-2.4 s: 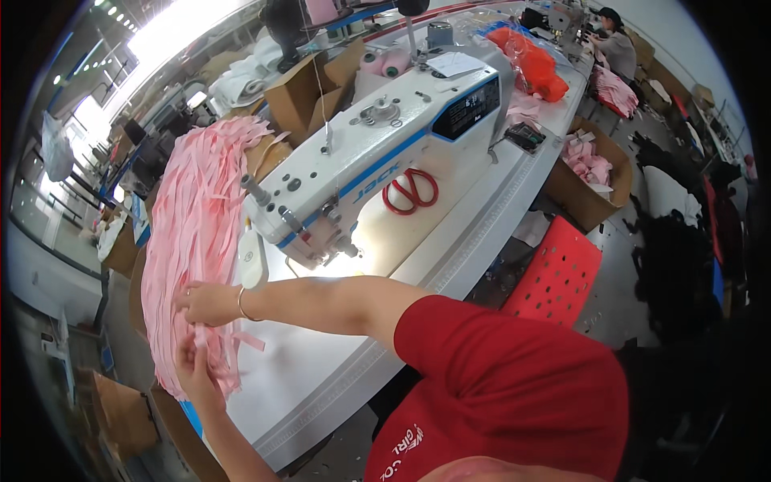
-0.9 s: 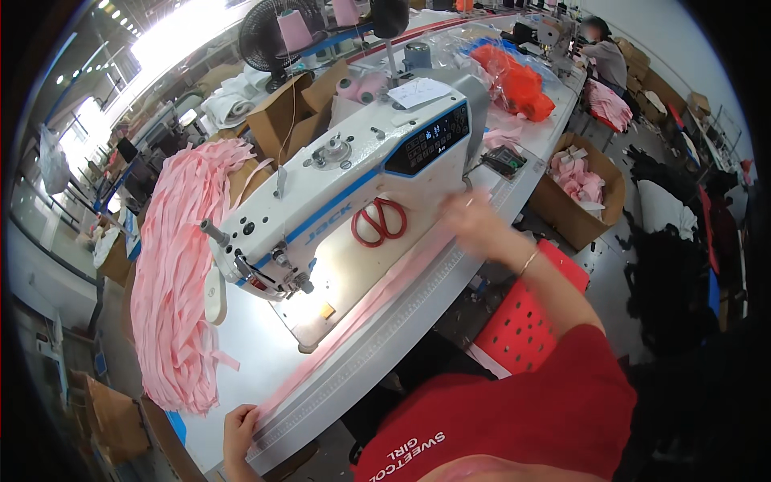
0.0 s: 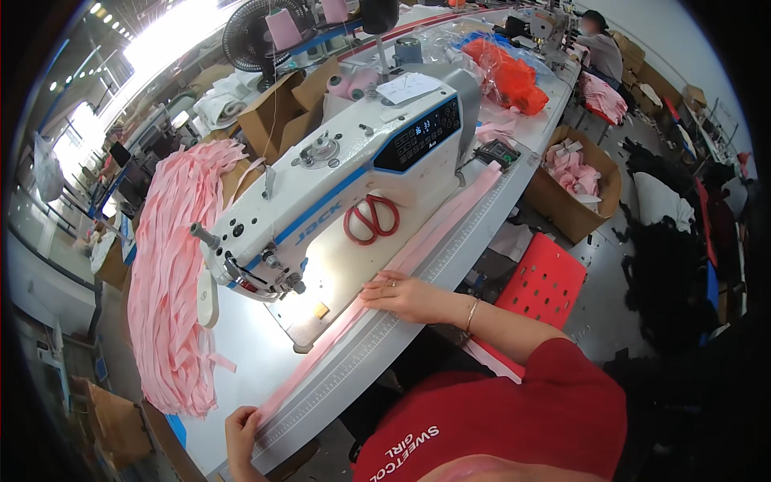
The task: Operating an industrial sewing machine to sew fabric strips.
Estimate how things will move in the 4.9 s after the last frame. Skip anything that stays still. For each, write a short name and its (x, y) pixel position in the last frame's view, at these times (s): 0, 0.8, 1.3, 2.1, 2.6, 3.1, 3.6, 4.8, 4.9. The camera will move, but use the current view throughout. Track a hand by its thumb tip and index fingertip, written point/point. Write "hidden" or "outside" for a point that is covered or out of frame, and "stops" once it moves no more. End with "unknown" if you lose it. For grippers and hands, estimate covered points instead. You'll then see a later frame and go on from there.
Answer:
pink fabric strip: (388, 274) (383, 279) (384, 277) (385, 276) (384, 281) (356, 303) (351, 309) (374, 292) (382, 286)
left hand: (258, 412)/(260, 414) (279, 416)/(279, 412) (267, 408)/(260, 409) (269, 413)/(265, 414) (275, 413)/(270, 416) (283, 403)/(281, 396) (294, 401)/(288, 400) (284, 410)/(279, 410) (283, 408)/(279, 408)
right hand: (386, 307)/(365, 303) (290, 417)/(282, 407) (285, 407)/(283, 402) (286, 409)/(289, 401) (290, 412)/(291, 404) (296, 391)/(294, 385) (299, 395)/(297, 388) (294, 408)/(295, 402) (294, 407)/(295, 399)

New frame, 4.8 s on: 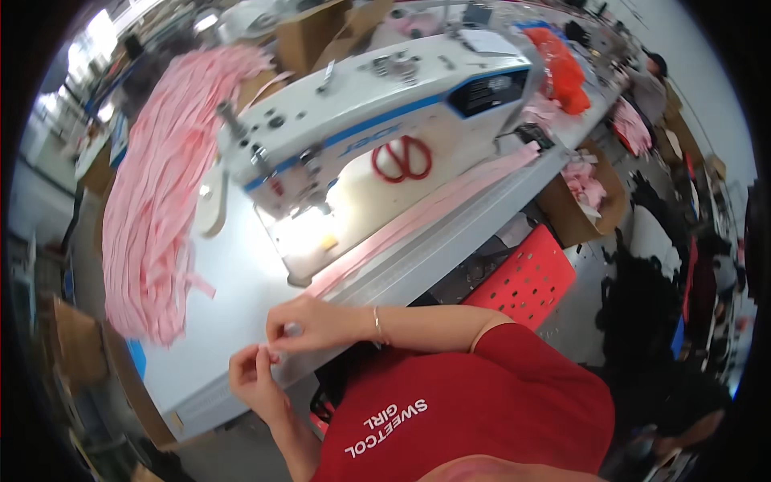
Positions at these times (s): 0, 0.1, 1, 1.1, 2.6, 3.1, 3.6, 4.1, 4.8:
pink fabric strip: (393, 233) (402, 229) (403, 225) (401, 227) (366, 286) (367, 284) (374, 281) (342, 302) (320, 319)
left hand: (262, 347)/(257, 346) (262, 343)/(257, 342) (227, 367)/(227, 367) (217, 370)/(219, 369) (182, 397)/(181, 398) (181, 396)/(180, 397) (181, 398)/(182, 398) (185, 404)/(185, 402) (191, 413)/(190, 412)
right hand: (278, 346)/(279, 339) (278, 345)/(280, 336) (269, 379)/(276, 357) (271, 376)/(273, 356) (462, 232)/(474, 232) (486, 215)/(490, 216) (503, 199)/(507, 200) (501, 180)/(503, 174) (378, 282)/(377, 274)

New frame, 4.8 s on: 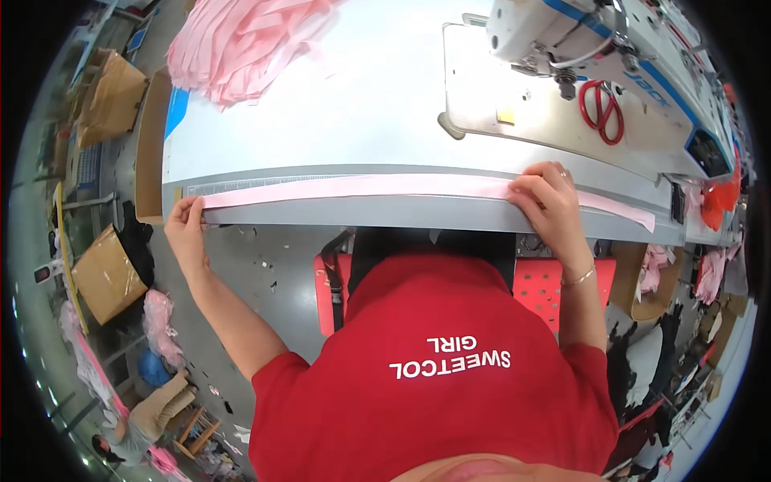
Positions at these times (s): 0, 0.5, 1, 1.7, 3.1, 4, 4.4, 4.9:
pink fabric strip: (431, 184) (376, 198) (371, 196) (389, 199) (461, 202) (454, 202) (443, 206) (443, 208)
left hand: (201, 201)/(199, 199) (194, 201)/(193, 201) (206, 215)/(202, 200) (203, 218)/(198, 201) (198, 199)/(193, 194) (193, 212)/(189, 196) stops
right hand: (515, 196)/(523, 190) (488, 209)/(493, 202) (489, 208)/(493, 203) unknown

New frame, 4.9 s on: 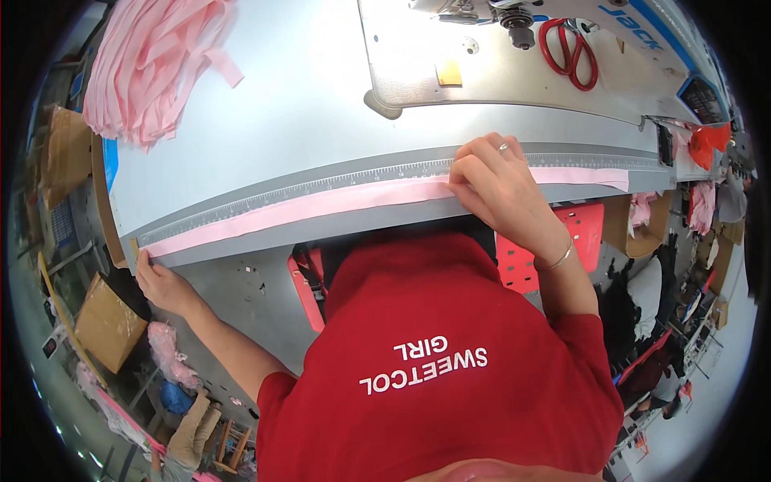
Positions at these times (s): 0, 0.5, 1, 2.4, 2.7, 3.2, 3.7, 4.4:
pink fabric strip: (392, 193) (391, 192) (399, 194) hidden hidden (400, 190) (422, 183) (373, 91)
left hand: (151, 264)/(144, 249) (151, 263)/(143, 249) (151, 265)/(142, 250) (154, 260)/(150, 251) (161, 261)/(153, 248) (212, 214)/(204, 190) (441, 190)/(442, 178) (348, 74)/(345, 73)
right hand: (455, 183)/(465, 180) (455, 181)/(465, 179) (478, 195)/(478, 189) (487, 174)/(492, 170) (493, 174)/(499, 172) (476, 180)/(479, 175) (466, 182)/(477, 178) (444, 196)/(443, 178)

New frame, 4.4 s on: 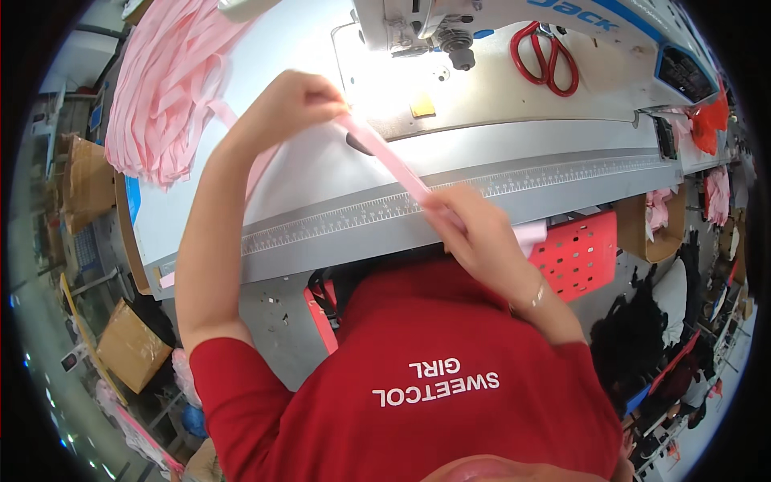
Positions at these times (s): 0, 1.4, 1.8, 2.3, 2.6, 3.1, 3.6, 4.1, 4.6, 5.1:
pink fabric strip: (358, 130) (386, 106) (388, 99) (394, 97) (394, 96) (394, 93) (393, 97) (404, 116) (404, 124) (404, 137)
left hand: (336, 116)/(335, 114) (359, 135)/(383, 109) (355, 123)/(384, 99) (358, 111)/(382, 90) (358, 114)/(382, 92) (361, 112)/(387, 89) (359, 113)/(383, 96) (374, 292)/(382, 281) (418, 275)/(413, 263) (420, 285)/(422, 273)
right hand: (432, 223)/(429, 206) (413, 156)/(398, 115) (417, 148)/(403, 107) (412, 145)/(407, 104) (412, 145)/(407, 103) (412, 145)/(406, 107) (411, 145)/(405, 106) (452, 272)/(461, 266) (435, 274)/(437, 270) (437, 294)/(439, 293)

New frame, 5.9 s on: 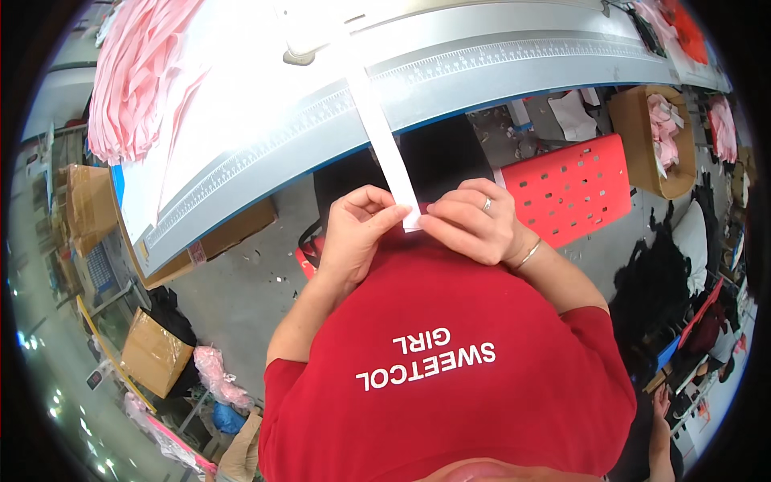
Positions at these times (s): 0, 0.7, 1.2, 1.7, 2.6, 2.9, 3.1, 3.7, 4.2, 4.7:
pink fabric strip: (351, 60) (346, 53) (339, 36) (339, 28) (346, 31) (341, 23) (344, 26) (340, 30) (342, 23) outside
left hand: (402, 208)/(397, 204) (379, 164)/(411, 159) (309, 67)/(319, 52) (318, 63)/(332, 43) (328, 62)/(343, 29) (327, 60)/(340, 27) (325, 61)/(338, 29) (317, 54)/(330, 35) (326, 62)/(344, 29) (329, 60)/(341, 28)
right hand: (441, 223)/(430, 215) (430, 228)/(427, 226) (427, 242)/(435, 233) (426, 243)/(438, 235) (434, 237)/(444, 229) (428, 223)/(433, 213) (416, 206)/(420, 196) (418, 188)/(427, 177) (421, 190)/(426, 176) (396, 139)/(391, 125)

